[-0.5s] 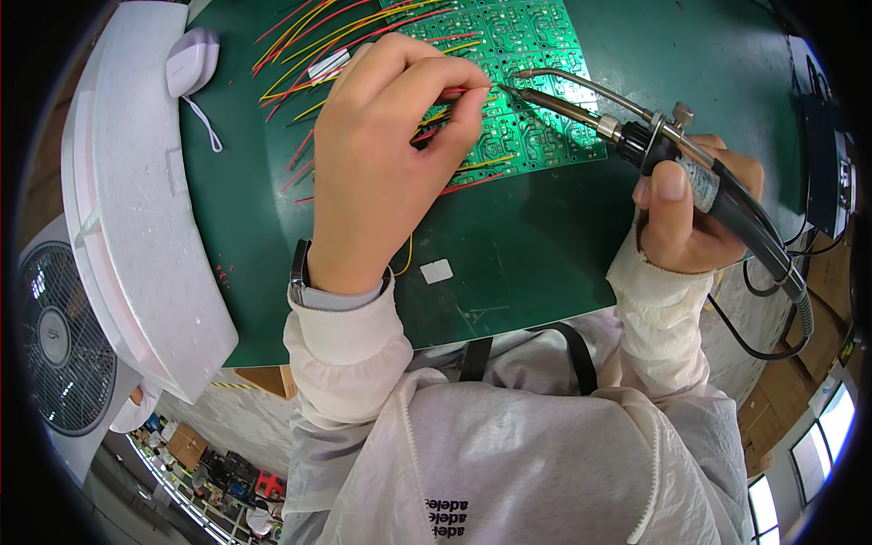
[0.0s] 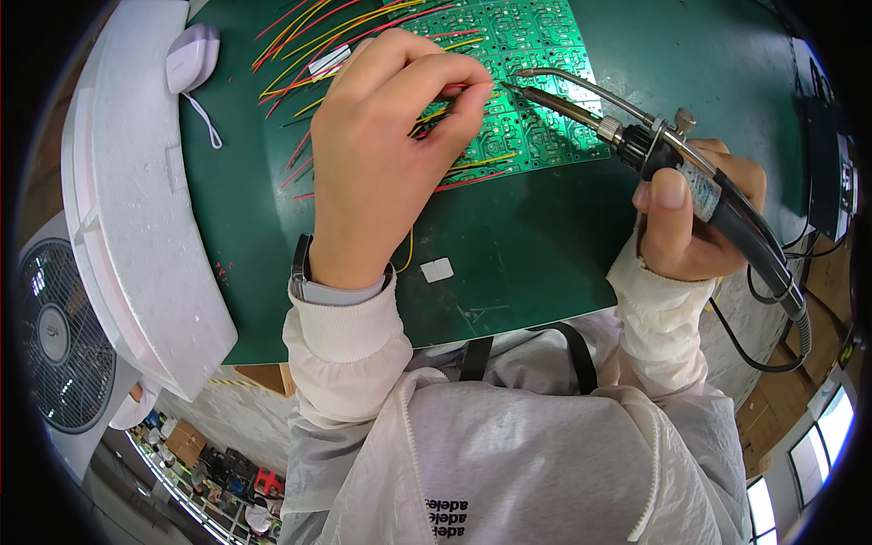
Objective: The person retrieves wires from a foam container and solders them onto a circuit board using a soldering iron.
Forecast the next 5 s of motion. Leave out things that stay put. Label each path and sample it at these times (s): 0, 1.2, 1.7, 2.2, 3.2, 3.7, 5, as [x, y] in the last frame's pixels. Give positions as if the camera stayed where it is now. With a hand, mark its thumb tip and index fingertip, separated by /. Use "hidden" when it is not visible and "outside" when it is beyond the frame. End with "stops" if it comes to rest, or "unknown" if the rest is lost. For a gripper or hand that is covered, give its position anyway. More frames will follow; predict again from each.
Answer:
soldering iron with solder feed tube: [668, 161] [661, 178] [654, 173] [694, 139] [678, 133] [679, 138] [689, 193]
left hand: [470, 88]/[472, 77] [462, 88]/[468, 78] [459, 88]/[465, 78] [461, 82]/[468, 75] [146, 80]/[147, 72] [86, 95]/[93, 86] [486, 127]/[482, 118]
right hand: [657, 168]/[688, 156] [635, 194]/[694, 170] [620, 195]/[687, 164] [662, 150]/[726, 141] [642, 126]/[708, 126] [644, 122]/[699, 118] [678, 204]/[709, 189]

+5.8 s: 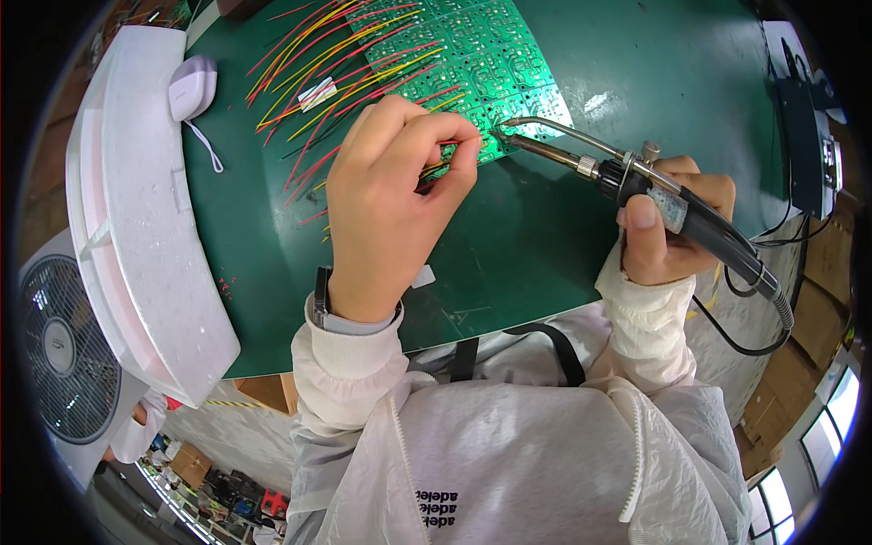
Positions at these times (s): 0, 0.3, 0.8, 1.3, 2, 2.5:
soldering iron with solder feed tube: [646, 188] [645, 191] [644, 192] [636, 202] [633, 216] [630, 217]
right hand: [624, 202]/[669, 180] [618, 203]/[666, 184] [619, 208]/[665, 181] [608, 214]/[655, 185] [595, 223]/[652, 194] [594, 226]/[655, 195]

